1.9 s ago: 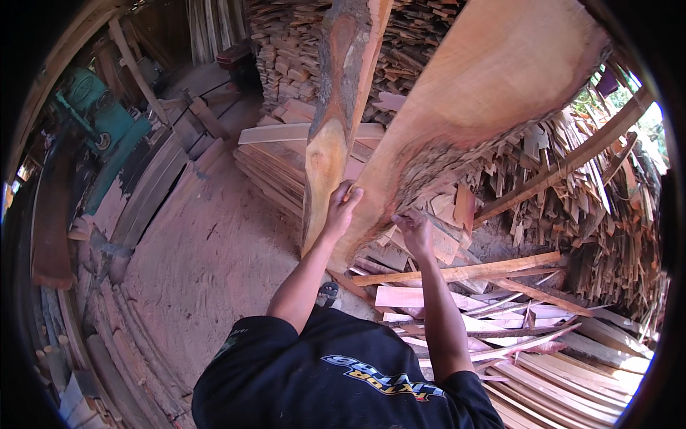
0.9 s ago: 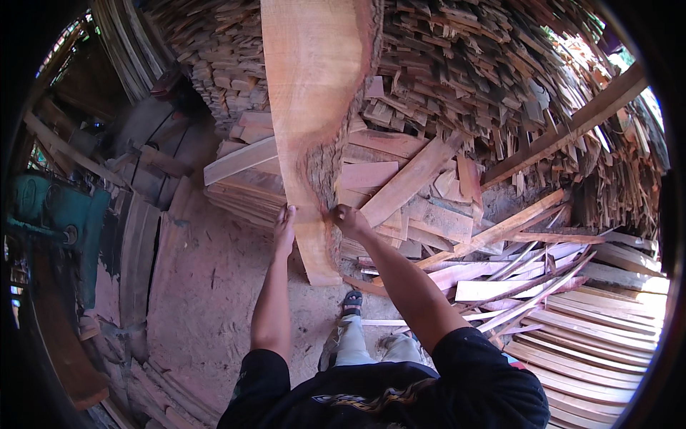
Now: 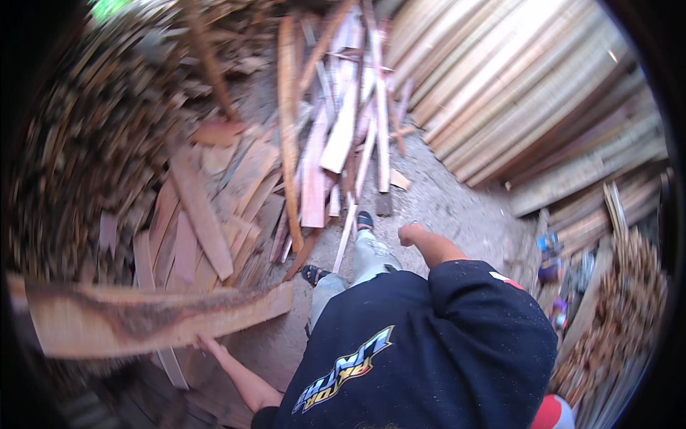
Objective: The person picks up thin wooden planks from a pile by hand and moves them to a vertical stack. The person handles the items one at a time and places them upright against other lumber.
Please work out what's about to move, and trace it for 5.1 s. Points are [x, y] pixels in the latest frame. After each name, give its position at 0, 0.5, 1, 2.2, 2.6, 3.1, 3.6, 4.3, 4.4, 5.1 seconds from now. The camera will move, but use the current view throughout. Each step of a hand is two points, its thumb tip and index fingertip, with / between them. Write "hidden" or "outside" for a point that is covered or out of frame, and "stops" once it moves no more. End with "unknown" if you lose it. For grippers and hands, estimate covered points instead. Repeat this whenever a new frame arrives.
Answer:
left hand: [195, 331]/[191, 337] [285, 275]/[284, 277] [295, 260]/[291, 264] [345, 289]/[344, 294] [366, 291]/[364, 296] [369, 292]/[365, 295] [332, 300]/[331, 301] [323, 271]/[320, 273] [321, 257]/[317, 260] [348, 142]/[348, 151]
right hand: [404, 241]/[404, 238] [391, 259]/[392, 260] [375, 197]/[376, 198] [339, 202]/[334, 198] [371, 194]/[368, 195] [378, 194]/[384, 193] [404, 214]/[404, 214] [422, 233]/[423, 235] [423, 226]/[424, 229] [378, 107]/[372, 101]

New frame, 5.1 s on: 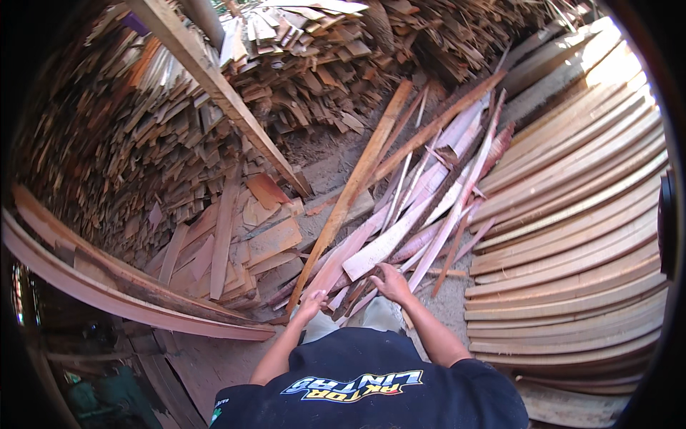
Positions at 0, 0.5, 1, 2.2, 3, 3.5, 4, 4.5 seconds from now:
long pale pink plank: [313, 5] [313, 5] [313, 5] outside [379, 77] [371, 92] [365, 89] [367, 101]
left hand: [325, 291]/[327, 294] [277, 228]/[289, 227] [259, 156]/[262, 156] [306, 157]/[305, 160] [359, 57]/[370, 67] [384, 121]/[388, 120] [336, 98]/[342, 109] [356, 109]/[366, 112]
right hand: [373, 278]/[378, 265] [373, 258]/[377, 254] [366, 162]/[369, 161] outside/[342, 4] [481, 257]/[477, 260] [458, 157]/[461, 160] [422, 185]/[429, 196] [429, 252]/[441, 256]

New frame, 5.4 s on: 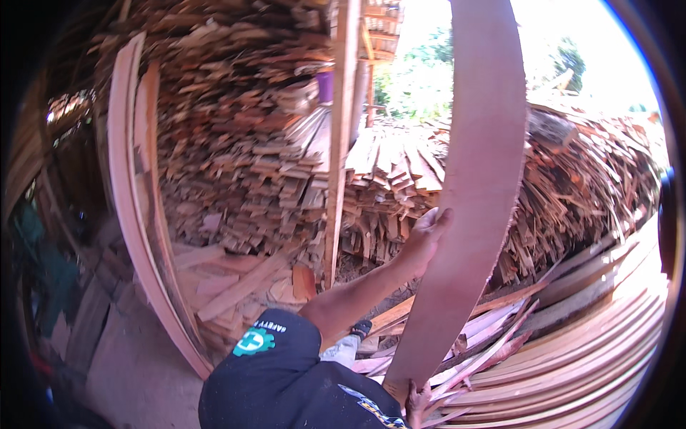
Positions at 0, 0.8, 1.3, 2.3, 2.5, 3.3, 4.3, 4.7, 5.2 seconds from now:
long pale pink plank: [479, 193] [273, 248] [135, 283] [93, 212] [97, 219] [115, 251] [127, 207] [128, 221] [133, 225]
left hand: [449, 212]/[459, 214] [199, 221]/[210, 222] [93, 244]/[101, 232] [108, 253]/[112, 254] [107, 248]/[109, 243] [118, 250]/[124, 250] [141, 243]/[140, 247] [144, 256]/[136, 250] [150, 257]/[134, 245]
right hand: [411, 380]/[417, 379] [318, 362]/[320, 355] [214, 357]/[219, 347] [132, 276]/[137, 275] [134, 272]/[136, 268] [144, 274]/[147, 273] [256, 392]/[266, 390] [264, 395]/[271, 395] outside

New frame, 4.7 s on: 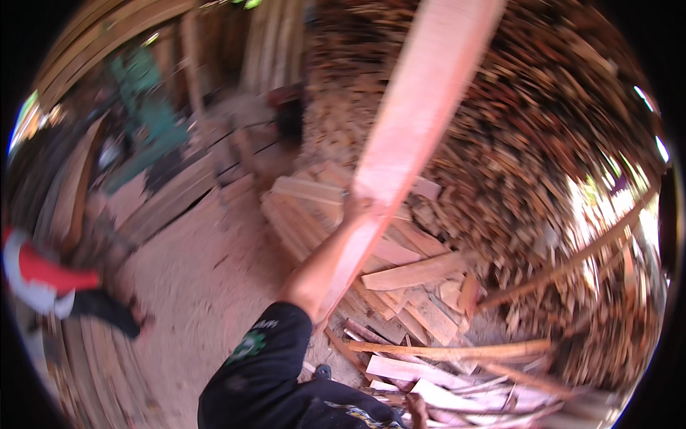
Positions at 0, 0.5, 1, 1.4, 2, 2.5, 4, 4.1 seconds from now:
long pale pink plank: [393, 156] [399, 166] [395, 189] stops
left hand: [372, 201]/[359, 185] [380, 208]/[361, 179] [370, 213]/[345, 194] [340, 380]/[337, 374] [449, 368]/[444, 360] [453, 370]/[445, 363] [608, 254]/[615, 247] [608, 253]/[614, 249]
right hand: [405, 397]/[407, 396] outside outside outside outside outside [582, 274]/[582, 274] [587, 268]/[588, 268]

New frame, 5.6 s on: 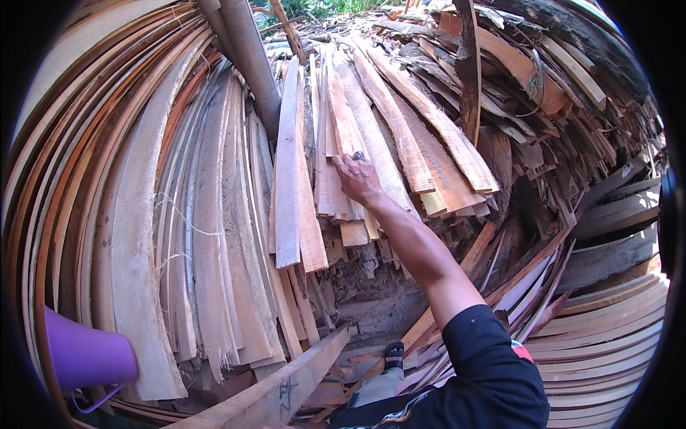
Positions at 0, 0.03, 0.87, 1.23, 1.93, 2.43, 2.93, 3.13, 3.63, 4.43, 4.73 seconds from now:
bunch of orange-brown planks: [354, 127] [354, 124] [378, 152] [371, 149] [394, 155] [468, 299] [446, 378] [442, 386] [494, 385] outside outside
left hand: [266, 414]/[263, 416] [267, 413]/[263, 415] [262, 427]/[260, 428] [274, 424]/[267, 426] [263, 421]/[262, 425] [390, 416]/[372, 406] [430, 371]/[455, 361] [434, 406]/[450, 398] outside outside outside
right hand: [347, 169]/[342, 163] [352, 162]/[346, 157] [396, 228]/[395, 219] [394, 207]/[411, 195] [426, 205]/[440, 197] [512, 418]/[530, 398] outside outside outside outside outside

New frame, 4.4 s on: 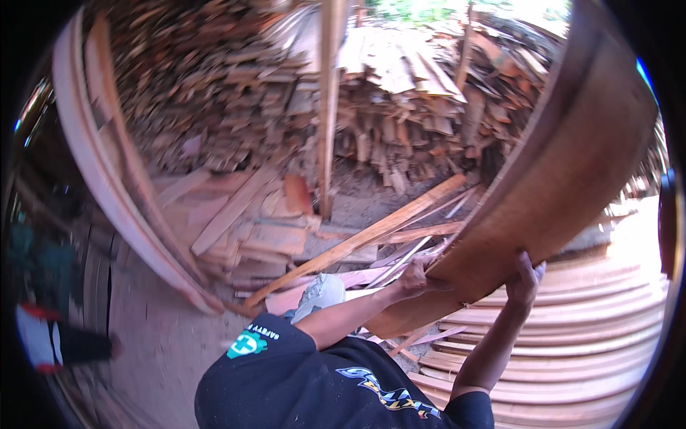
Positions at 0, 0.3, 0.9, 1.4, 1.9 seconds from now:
bunch of orange-brown planks: [514, 220] [424, 260] [172, 252] [131, 248] [152, 242]
left hand: [448, 289]/[451, 269] [386, 292]/[385, 269] [188, 307]/[182, 289] [155, 300]/[149, 288] [173, 292]/[170, 285]
right hand: [524, 256]/[532, 233] [465, 261]/[485, 237] [163, 297]/[164, 282] [128, 292]/[128, 283] [149, 272]/[152, 264]

